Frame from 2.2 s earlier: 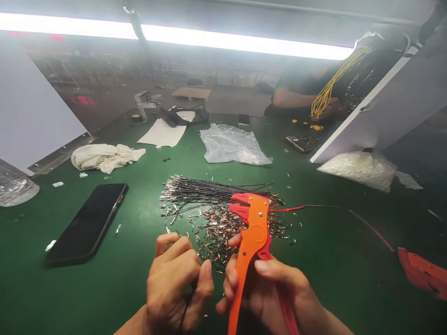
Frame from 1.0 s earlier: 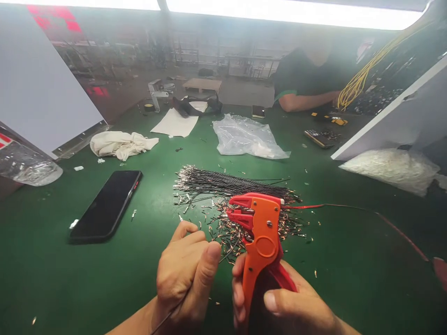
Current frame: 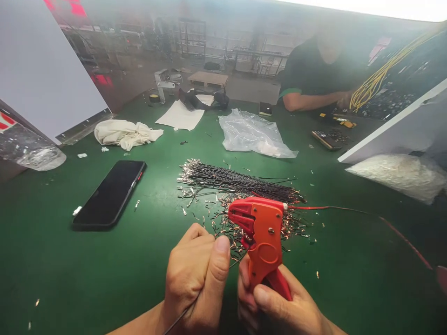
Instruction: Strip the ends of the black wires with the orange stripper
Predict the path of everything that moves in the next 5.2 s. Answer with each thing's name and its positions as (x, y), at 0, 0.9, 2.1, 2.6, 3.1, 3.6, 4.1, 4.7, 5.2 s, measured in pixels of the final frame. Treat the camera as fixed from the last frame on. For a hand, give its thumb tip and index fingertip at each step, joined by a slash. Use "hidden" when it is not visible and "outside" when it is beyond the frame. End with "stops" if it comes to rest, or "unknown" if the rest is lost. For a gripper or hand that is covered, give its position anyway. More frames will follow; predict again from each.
orange and red wire stripper: (265, 254) (261, 250) (292, 229) (285, 246) (284, 258) (280, 262) (281, 264) (282, 255) (276, 259)
single black wire with metal terminal: (193, 302) (192, 300) (195, 268) (179, 200) (183, 207) (183, 210) (182, 211) (182, 212) (177, 215)
left hand: (214, 247)/(214, 293) (216, 241)/(211, 284) (244, 250)/(243, 262) (210, 192)/(206, 211) (218, 205)/(217, 221) (218, 210)/(217, 226) (219, 212)/(218, 228) (220, 209)/(221, 228) (225, 214)/(221, 238)
right hand: (258, 294)/(247, 289) (258, 277)/(255, 298) (287, 259)/(257, 249) (288, 289)/(248, 268) (287, 311)/(249, 278) (282, 317)/(248, 287) (275, 308)/(263, 313) (283, 303)/(267, 307) (274, 308)/(263, 306)

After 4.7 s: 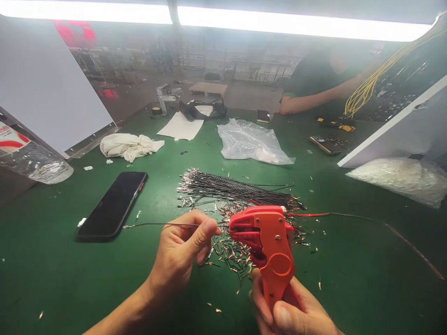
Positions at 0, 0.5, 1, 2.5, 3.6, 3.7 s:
orange and red wire stripper: (278, 265) (273, 269) (270, 264) (235, 307) (246, 301) (246, 301)
single black wire with metal terminal: (179, 224) (175, 226) (177, 226) (172, 254) (218, 294) (217, 294)
left hand: (214, 220)/(217, 239) (220, 225)/(217, 249) (220, 223)/(215, 240) (226, 234)/(226, 243) (239, 263)/(247, 274) (238, 263)/(245, 275)
right hand: (278, 315)/(265, 320) (270, 320)/(262, 319) (283, 321)/(248, 317) (243, 310)/(244, 279) (262, 263)/(257, 267) (262, 263)/(257, 266)

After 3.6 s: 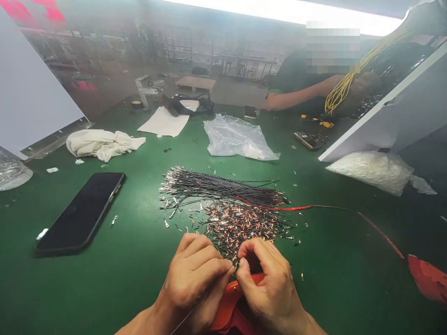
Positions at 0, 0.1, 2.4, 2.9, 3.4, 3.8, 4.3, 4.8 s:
orange and red wire stripper: (230, 305) (230, 305) (230, 305) (230, 305) (230, 305) (220, 313) (268, 258) (278, 237)
single black wire with metal terminal: (201, 301) (201, 300) (173, 278) (172, 276) (148, 284) (148, 284) (147, 254) (171, 297)
left hand: (223, 265)/(231, 276) (223, 265)/(230, 277) (211, 240)/(210, 252) (209, 239)/(209, 251) (202, 232)/(203, 245) (199, 231)/(202, 243) (182, 224)/(185, 231) (208, 245)/(213, 254)

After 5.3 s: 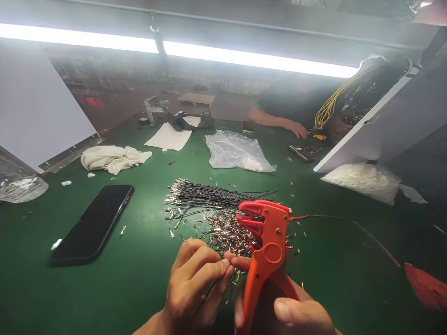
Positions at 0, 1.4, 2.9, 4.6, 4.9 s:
orange and red wire stripper: (272, 254) (276, 253) (269, 253) (294, 245) (307, 238)
single black wire with metal terminal: (204, 298) (182, 288) (202, 299) hidden hidden
left hand: (219, 267)/(229, 275) (201, 258)/(207, 274) (214, 267)/(218, 293) (252, 321)/(237, 330) (234, 291)/(233, 321)
right hand: (280, 311)/(235, 261) (290, 314)/(250, 283) (280, 309)/(235, 267) (285, 316)/(260, 252) (287, 295)/(271, 242)

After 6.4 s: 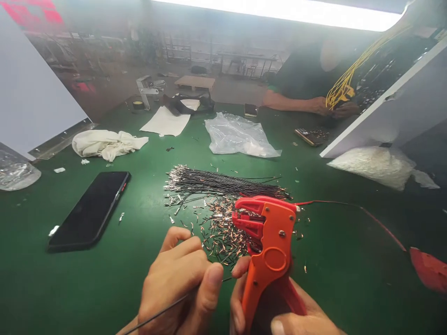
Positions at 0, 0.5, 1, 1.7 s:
orange and red wire stripper: (274, 261) (269, 266) (264, 270) (262, 269)
single black wire with metal terminal: (175, 303) (198, 318) (202, 332) (192, 313)
left hand: (208, 264)/(210, 300) (211, 274)/(215, 313) (223, 270)/(231, 306) (215, 265)/(223, 304)
right hand: outside/(238, 277) (268, 333)/(232, 268) (260, 331)/(231, 274) (259, 334)/(227, 281)

